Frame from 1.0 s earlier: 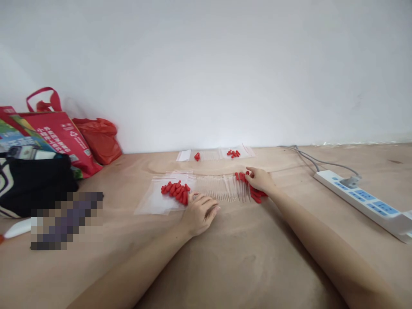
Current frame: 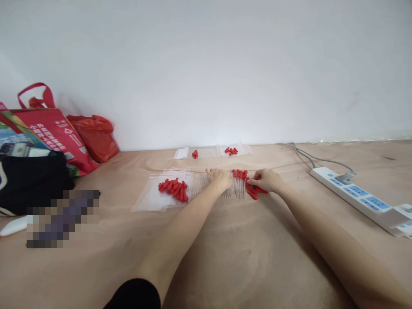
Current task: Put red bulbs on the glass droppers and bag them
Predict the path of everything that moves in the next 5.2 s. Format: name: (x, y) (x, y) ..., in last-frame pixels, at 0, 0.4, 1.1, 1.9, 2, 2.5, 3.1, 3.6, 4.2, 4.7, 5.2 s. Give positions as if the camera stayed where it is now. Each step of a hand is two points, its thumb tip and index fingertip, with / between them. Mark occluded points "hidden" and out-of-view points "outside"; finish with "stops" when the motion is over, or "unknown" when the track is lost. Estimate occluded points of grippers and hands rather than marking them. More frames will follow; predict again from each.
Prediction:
clear glass dropper tube: (226, 180) (222, 176) (208, 201) (211, 205) (211, 205) (212, 207) (212, 207) (211, 203) (245, 185) stops
red rubber bulb: (251, 182) (243, 174) (219, 200) (221, 205) (222, 205) (223, 207) (222, 207) (221, 200) (243, 168) (244, 173) (244, 173)
left hand: (230, 179)/(225, 180) (221, 179)/(220, 181) (202, 202)/(205, 204) (200, 205)/(210, 206) (200, 205)/(210, 206) (201, 206)/(211, 208) (204, 207)/(211, 209) (208, 206)/(212, 205) (209, 204)/(212, 201) (210, 200)/(209, 198) (229, 182)/(225, 183)
right hand: (249, 182)/(255, 184) (242, 176)/(246, 178) (221, 203)/(215, 201) (222, 208)/(219, 209) (221, 208)/(219, 209) (220, 212)/(218, 211) (218, 211)/(217, 210) (217, 208)/(215, 202) (242, 170)/(242, 168) (250, 173)/(254, 175) (252, 182)/(254, 182)

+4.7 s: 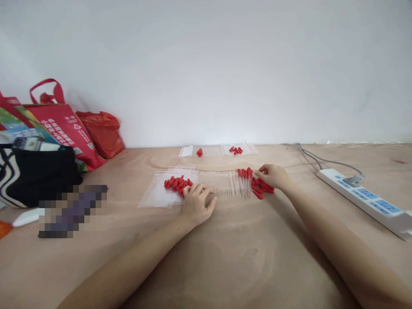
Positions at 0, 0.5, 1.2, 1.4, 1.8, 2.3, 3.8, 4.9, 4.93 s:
clear glass dropper tube: hidden (230, 181) (210, 182) (210, 194) (211, 201) (212, 201) (215, 205) (214, 199) (214, 199)
red rubber bulb: hidden (258, 180) (257, 174) (232, 191) (224, 204) (225, 200) (227, 204) (227, 198) (227, 198)
left hand: (215, 198)/(214, 196) (234, 181)/(229, 181) (212, 183)/(213, 184) (205, 197)/(211, 196) (206, 202)/(211, 203) (206, 201)/(211, 202) (205, 206)/(216, 205) (208, 203)/(215, 201) (207, 203)/(215, 201)
right hand: (255, 173)/(258, 174) (256, 181)/(258, 182) (259, 175)/(258, 180) (240, 191)/(239, 194) (226, 210)/(226, 203) (226, 204)/(226, 202) (228, 206)/(224, 206) (226, 202)/(223, 202) (225, 202)/(223, 202)

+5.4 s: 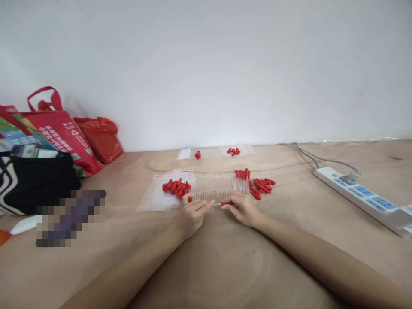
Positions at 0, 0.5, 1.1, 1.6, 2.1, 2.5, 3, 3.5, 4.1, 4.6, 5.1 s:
clear glass dropper tube: (215, 203) (215, 207) (214, 204) (246, 181) (248, 185) hidden hidden hidden hidden hidden hidden
red rubber bulb: (226, 203) (225, 207) (224, 202) (247, 162) (248, 171) hidden hidden hidden hidden hidden hidden
clear glass dropper tube: hidden hidden hidden hidden hidden hidden (231, 182) (213, 192) (211, 202) (213, 205) (214, 208)
red rubber bulb: hidden hidden hidden hidden hidden (254, 183) (255, 183) (241, 183) (222, 200) (223, 204) (223, 207)
left hand: (203, 206)/(215, 204) (206, 209)/(215, 208) (211, 207)/(218, 206) (216, 208)/(218, 198) (214, 207)/(215, 203) (227, 194)/(227, 191) (236, 182)/(231, 180) (214, 195)/(214, 197) (207, 204)/(208, 205) (208, 206)/(211, 207) (210, 208)/(212, 211)
right hand: (223, 206)/(221, 207) (222, 210)/(220, 209) (219, 206)/(218, 205) (243, 161)/(243, 158) (246, 170)/(248, 170) (254, 188)/(258, 192) (254, 186)/(258, 193) (241, 185)/(241, 187) (225, 202)/(218, 200) (223, 207)/(217, 205) (223, 211)/(219, 209)

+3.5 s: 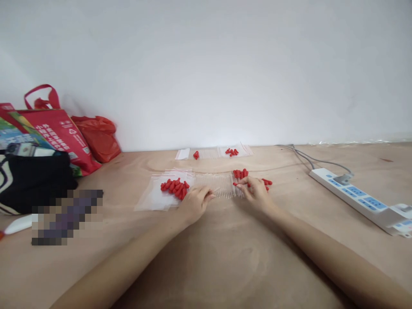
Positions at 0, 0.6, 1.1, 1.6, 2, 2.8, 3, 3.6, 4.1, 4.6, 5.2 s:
clear glass dropper tube: (211, 192) (209, 201) (211, 205) (212, 208) (212, 209) (237, 182) (245, 183) (246, 187) hidden hidden hidden
red rubber bulb: (239, 183) (220, 200) (221, 204) (221, 207) (220, 208) (237, 167) (244, 169) (245, 173) hidden hidden hidden
clear glass dropper tube: hidden hidden hidden hidden hidden hidden hidden hidden hidden (212, 183) (204, 191)
red rubber bulb: hidden hidden hidden hidden hidden hidden hidden hidden (257, 180) (229, 203) (224, 198)
left hand: (212, 195)/(212, 197) (205, 203)/(206, 205) (206, 206)/(209, 207) (208, 208)/(209, 211) (210, 209)/(210, 214) (215, 207)/(214, 203) (209, 202)/(210, 199) (211, 193)/(208, 190) (217, 183)/(213, 183) (217, 184)/(214, 183) (204, 191)/(209, 191)
right hand: (239, 186)/(239, 187) (222, 202)/(215, 200) (221, 207)/(215, 205) (220, 211)/(216, 209) (219, 212)/(215, 211) (234, 174)/(233, 170) (243, 172)/(244, 169) (252, 187)/(253, 188) (258, 182)/(258, 186) (236, 205)/(236, 206) (224, 201)/(226, 201)

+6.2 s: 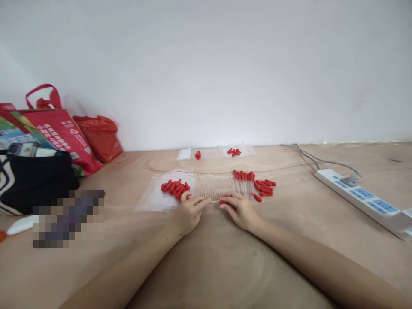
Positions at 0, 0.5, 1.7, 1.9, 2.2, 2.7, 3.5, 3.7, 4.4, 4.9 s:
clear glass dropper tube: (213, 202) (215, 207) (215, 198) (222, 194) (252, 181) (248, 187) hidden hidden hidden hidden
red rubber bulb: (223, 203) (224, 207) (226, 191) (230, 179) (252, 163) (249, 173) (249, 174) (249, 174) hidden hidden
red rubber bulb: hidden hidden hidden hidden hidden hidden (259, 197) (265, 200) (204, 210) (204, 208)
left hand: (202, 205)/(212, 203) (201, 207)/(214, 206) (211, 205)/(217, 200) (218, 209)/(218, 195) (215, 206)/(216, 199) (214, 207)/(216, 203) (265, 207)/(263, 204) (265, 206)/(263, 203) (203, 211)/(207, 210) (203, 209)/(206, 210)
right hand: (222, 205)/(218, 202) (223, 210)/(219, 211) (220, 199)/(221, 192) (228, 183)/(229, 177) (249, 167)/(250, 165) (249, 178)/(250, 177) (252, 185)/(248, 187) (252, 184)/(249, 188) (253, 185)/(251, 188) (251, 187)/(250, 187)

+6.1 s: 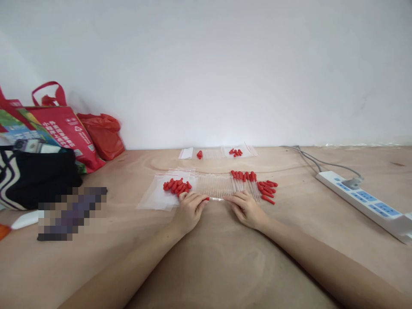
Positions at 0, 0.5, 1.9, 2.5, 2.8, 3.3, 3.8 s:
red rubber bulb: (205, 199) (210, 208) (249, 171) (253, 175) (253, 175) (253, 175) hidden
clear glass dropper tube: (219, 199) (221, 206) (257, 181) (256, 188) (256, 188) (256, 188) hidden
red rubber bulb: hidden hidden hidden hidden (266, 192) (262, 184) (248, 180)
left hand: (207, 200)/(210, 201) (210, 206)/(212, 210) (207, 205)/(211, 197) (207, 205)/(210, 201) (217, 199)/(217, 198) (236, 183)/(230, 182) (226, 182)/(224, 183)
right hand: (233, 204)/(223, 201) (230, 206)/(224, 205) (255, 178)/(254, 174) (261, 187)/(263, 187) (268, 200)/(270, 199) (266, 188)/(268, 191) (244, 183)/(245, 183)

